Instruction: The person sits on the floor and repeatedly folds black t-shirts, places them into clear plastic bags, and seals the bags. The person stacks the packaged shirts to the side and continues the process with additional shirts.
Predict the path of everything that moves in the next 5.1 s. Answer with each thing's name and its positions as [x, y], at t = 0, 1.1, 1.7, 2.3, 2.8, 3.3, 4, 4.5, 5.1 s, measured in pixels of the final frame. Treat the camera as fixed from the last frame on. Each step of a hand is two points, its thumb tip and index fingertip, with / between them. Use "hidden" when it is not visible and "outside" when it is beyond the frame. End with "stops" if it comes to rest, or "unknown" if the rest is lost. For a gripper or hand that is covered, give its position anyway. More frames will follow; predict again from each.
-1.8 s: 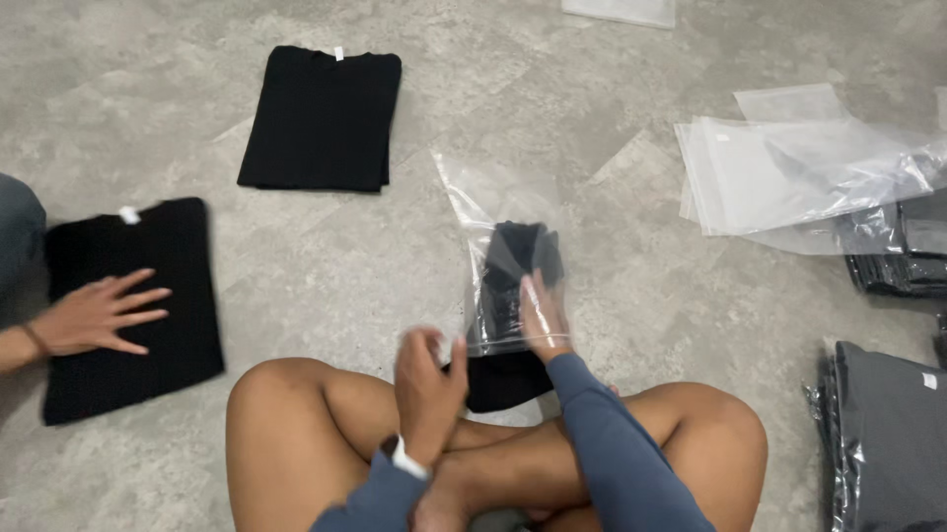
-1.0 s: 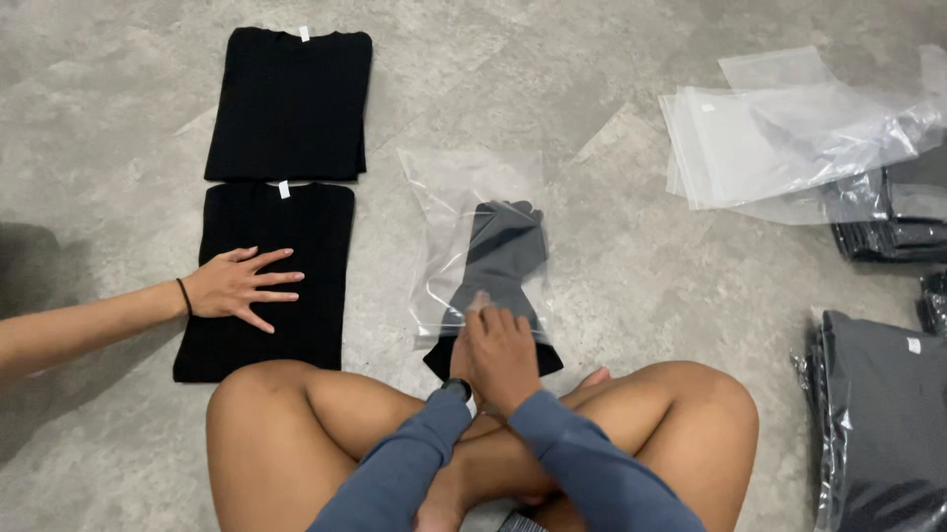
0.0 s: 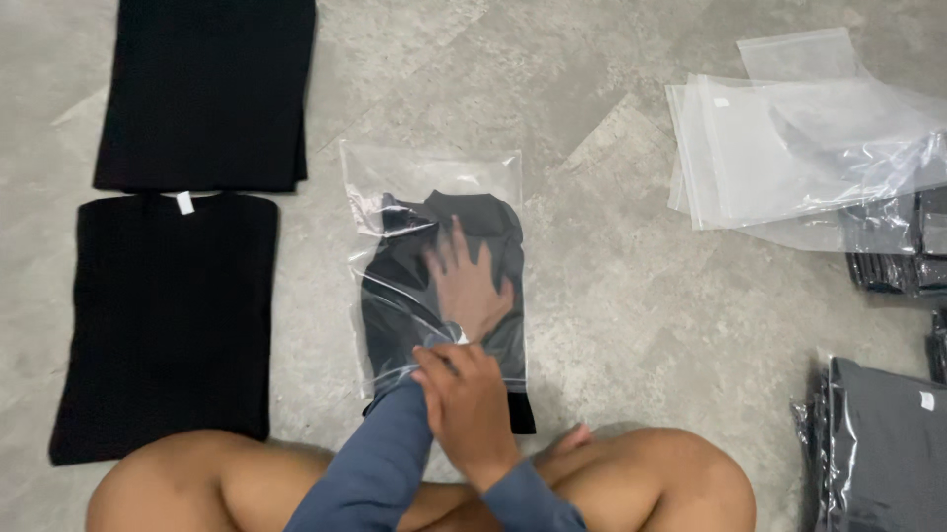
folded black t-shirt: [444, 307] [438, 265] [440, 258] [438, 261] [451, 240] stops
clear plastic bag: [440, 269] [440, 244] [442, 245] [441, 244] [454, 237] [462, 233] [474, 235] stops
left hand: [505, 281]/[485, 249] [494, 237]/[452, 198] [445, 174]/[396, 157] [483, 237]/[426, 199] [505, 214]/[455, 169] [535, 217]/[533, 185] [517, 198]/[528, 162] [533, 180]/[521, 171] [524, 179]/[519, 160]
right hand: [417, 371]/[413, 349] [444, 367]/[416, 332] [431, 373]/[404, 336] [422, 392]/[401, 340] [432, 363]/[405, 333] [434, 369]/[424, 321] [460, 336]/[442, 332] [455, 340]/[438, 333] [454, 343]/[435, 335]

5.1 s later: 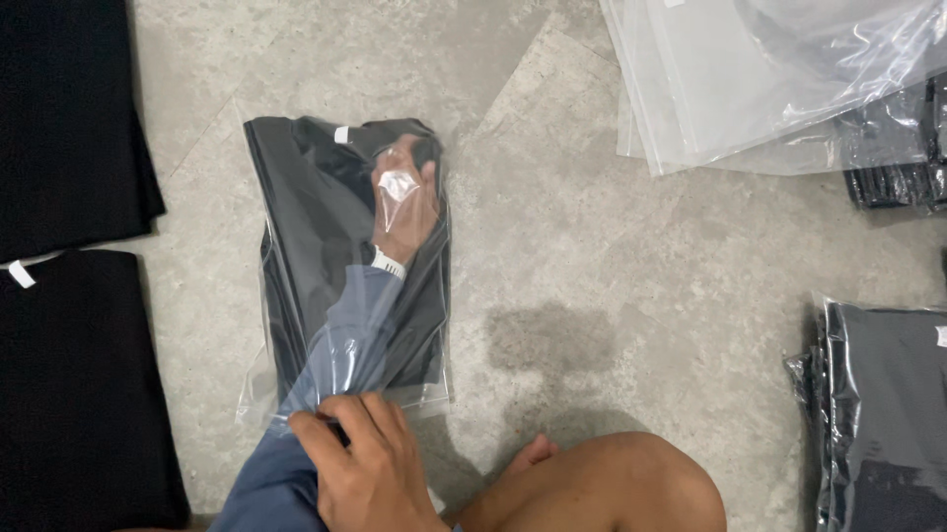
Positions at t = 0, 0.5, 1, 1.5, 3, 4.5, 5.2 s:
folded black t-shirt: [352, 251] [356, 250] [363, 255] [356, 253] [357, 266] [352, 290] [348, 299]
clear plastic bag: [352, 259] [355, 258] [358, 273] [355, 264] [358, 270] [352, 290] [348, 299]
left hand: [426, 159]/[416, 135] [437, 179]/[438, 146] [383, 351]/[356, 307] [367, 367]/[309, 343] [367, 401]/[326, 360] [348, 414]/[321, 376] [279, 426]/[267, 409]
right hand: [323, 425]/[296, 421] [321, 431]/[298, 404] [441, 355]/[436, 334] [460, 352]/[477, 341] [428, 408]/[431, 344] [383, 402]/[365, 354] [317, 382]/[316, 360]

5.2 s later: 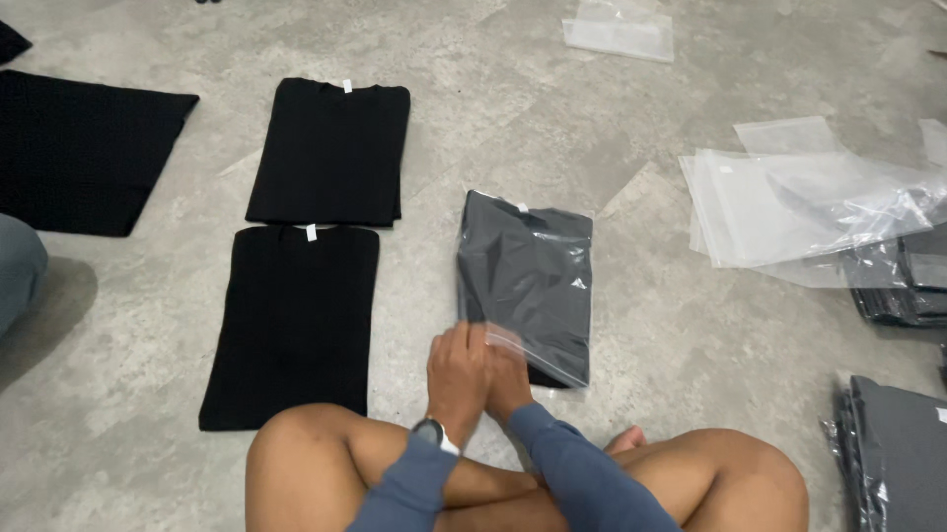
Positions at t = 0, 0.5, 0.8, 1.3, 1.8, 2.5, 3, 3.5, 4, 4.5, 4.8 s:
folded black t-shirt: [527, 288] [529, 296] [529, 294] [534, 295] [543, 324] [520, 308] [514, 285] [510, 291] [511, 289] [504, 287] [504, 285]
clear plastic bag: [527, 288] [527, 289] [528, 290] [534, 292] [543, 326] [523, 314] [514, 296] [511, 298] [512, 296] [504, 295] [505, 293]
left hand: [477, 351]/[479, 334] [501, 356]/[499, 368] [510, 368]/[507, 384] [485, 359]/[499, 336] [492, 392]/[504, 356] [471, 400]/[472, 366] [472, 399]/[471, 354] [478, 403]/[467, 394] [436, 382]/[438, 386] [427, 373]/[427, 381] [432, 362]/[441, 365]
right hand: [472, 354]/[473, 339] [463, 242]/[462, 225] [459, 243]/[460, 215] [467, 248]/[475, 219] [506, 351]/[524, 315] [495, 343]/[527, 317] [488, 364]/[502, 333] [524, 397]/[536, 389] [584, 369]/[605, 376] [576, 378]/[575, 375] [576, 372]/[570, 372]

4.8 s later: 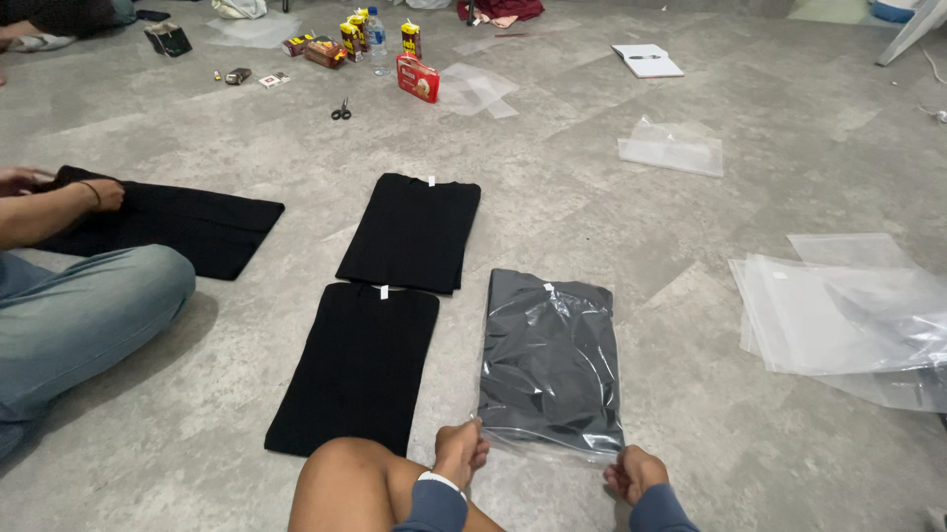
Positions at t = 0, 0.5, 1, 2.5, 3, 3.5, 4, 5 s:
left hand: [475, 424]/[483, 429] [482, 428]/[482, 426] [488, 418]/[492, 426] [500, 425]/[499, 433] stops
right hand: [619, 464]/[612, 464] [603, 453]/[599, 454] [603, 443]/[603, 446] [592, 442]/[587, 450] [595, 444]/[595, 449] [592, 440]/[594, 444] [589, 440]/[595, 444] [572, 433]/[572, 439]

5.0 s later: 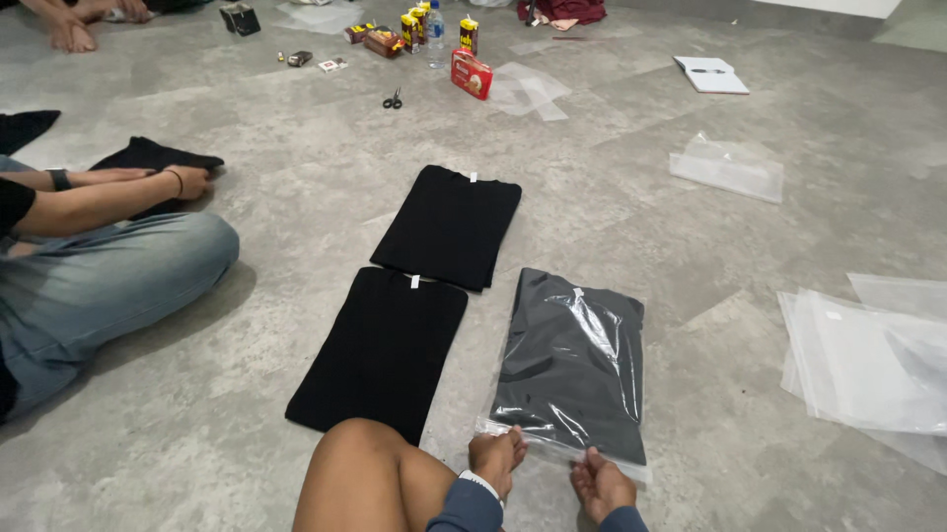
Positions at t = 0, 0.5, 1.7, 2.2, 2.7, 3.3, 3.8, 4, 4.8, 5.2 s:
folded black t-shirt: [573, 365] [572, 368] [574, 368] [574, 372] [573, 367] [576, 370] [581, 380] [581, 385] [622, 407] outside
clear plastic bag: [571, 372] [572, 376] [572, 376] [573, 380] [573, 375] [576, 377] [583, 388] [582, 393] [623, 416] outside
left hand: [519, 427]/[515, 434] [540, 443]/[540, 446] [543, 440]/[543, 449] [546, 440]/[541, 450] [551, 443]/[548, 452] [544, 444]/[536, 450] [513, 423]/[505, 429] [540, 453]/[519, 444] [585, 430]/[566, 429] outside
right hand: [591, 449]/[590, 455] [595, 451]/[594, 456] [573, 455]/[571, 460] [573, 455]/[572, 458] [573, 456]/[572, 457] [577, 461]/[577, 460] [618, 465]/[615, 474] [673, 466]/[672, 493] [745, 466]/[752, 473] outside

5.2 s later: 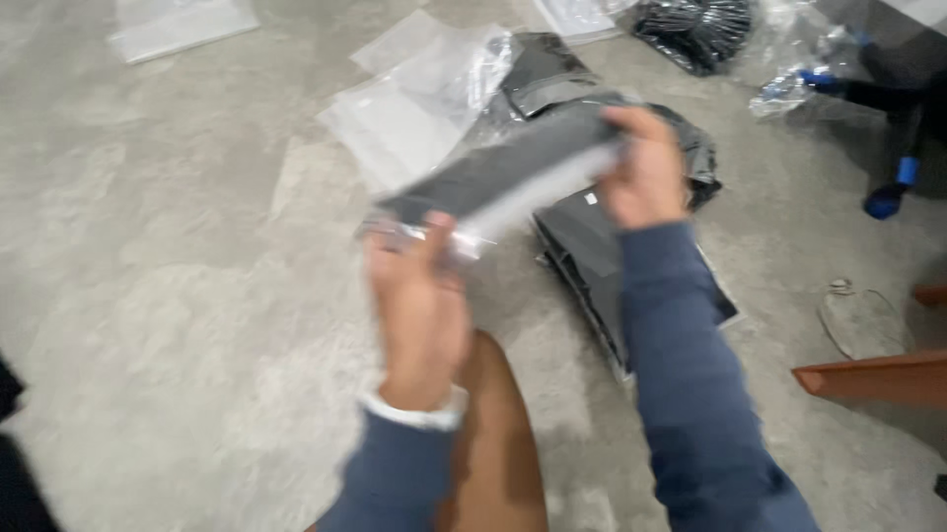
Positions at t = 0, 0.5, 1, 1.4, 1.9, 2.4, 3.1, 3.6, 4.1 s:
folded black t-shirt: [496, 170] [607, 263] stops
clear plastic bag: [499, 177] [606, 266] stops
clear plastic bag: hidden hidden [402, 130] [388, 159] [258, 262] [252, 288] stops
left hand: [448, 219]/[406, 223] [586, 412]/[583, 410] [307, 420]/[250, 398] [316, 416]/[256, 396] outside/[113, 524] outside outside outside outside
right hand: [596, 115]/[605, 110] [733, 344]/[738, 348] [395, 219]/[400, 192] [335, 241]/[354, 226] [316, 352]/[302, 338] [172, 459]/[180, 456] outside/[55, 521] outside/[126, 503] outside

